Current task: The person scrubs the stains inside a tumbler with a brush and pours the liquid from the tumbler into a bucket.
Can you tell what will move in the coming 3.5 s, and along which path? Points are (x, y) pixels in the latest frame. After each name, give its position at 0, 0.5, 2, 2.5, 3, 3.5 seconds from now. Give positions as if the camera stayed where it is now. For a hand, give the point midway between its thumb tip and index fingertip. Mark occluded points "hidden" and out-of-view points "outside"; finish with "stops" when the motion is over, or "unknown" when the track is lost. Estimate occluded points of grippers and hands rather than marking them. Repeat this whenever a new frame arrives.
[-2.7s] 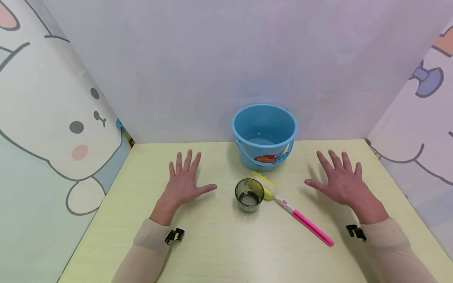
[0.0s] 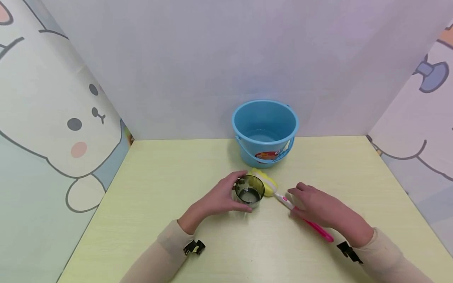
yellow sponge brush with pink handle: (290, 206) (290, 206) (315, 183) (313, 173) (298, 167) (281, 165)
right hand: (292, 208) (296, 216) (323, 189) (324, 181) (316, 172) (296, 165)

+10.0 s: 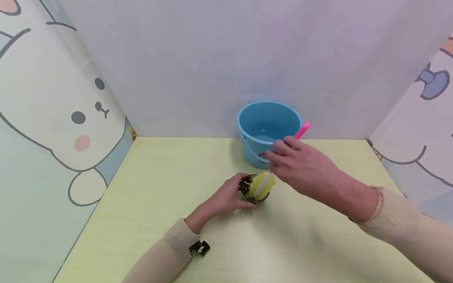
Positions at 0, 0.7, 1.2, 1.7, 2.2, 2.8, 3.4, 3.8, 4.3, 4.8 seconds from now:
right hand: (283, 169) (277, 170) (279, 170) (283, 168) (288, 170) (288, 173) (283, 172) (281, 169) (285, 168) (292, 168)

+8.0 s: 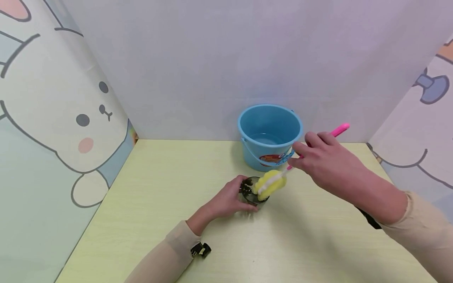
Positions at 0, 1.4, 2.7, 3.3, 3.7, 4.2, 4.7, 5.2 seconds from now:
yellow sponge brush with pink handle: (295, 164) (282, 167) (294, 167) (287, 171) (284, 172) (287, 169) (298, 171) (305, 176)
right hand: (301, 168) (288, 172) (302, 171) (293, 176) (290, 175) (294, 173) (306, 177) (311, 182)

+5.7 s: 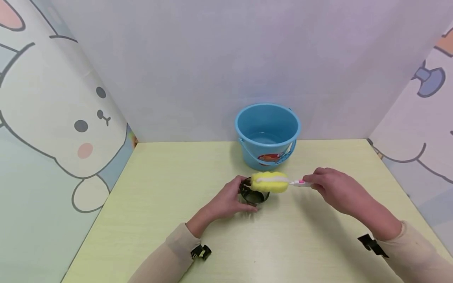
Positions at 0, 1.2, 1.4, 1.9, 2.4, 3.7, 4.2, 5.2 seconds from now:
yellow sponge brush with pink handle: (307, 183) (320, 182) (324, 182) (328, 186) (326, 188) (321, 193) stops
right hand: (311, 188) (325, 187) (328, 187) (332, 189) (331, 193) (328, 198) (327, 200) (321, 166)

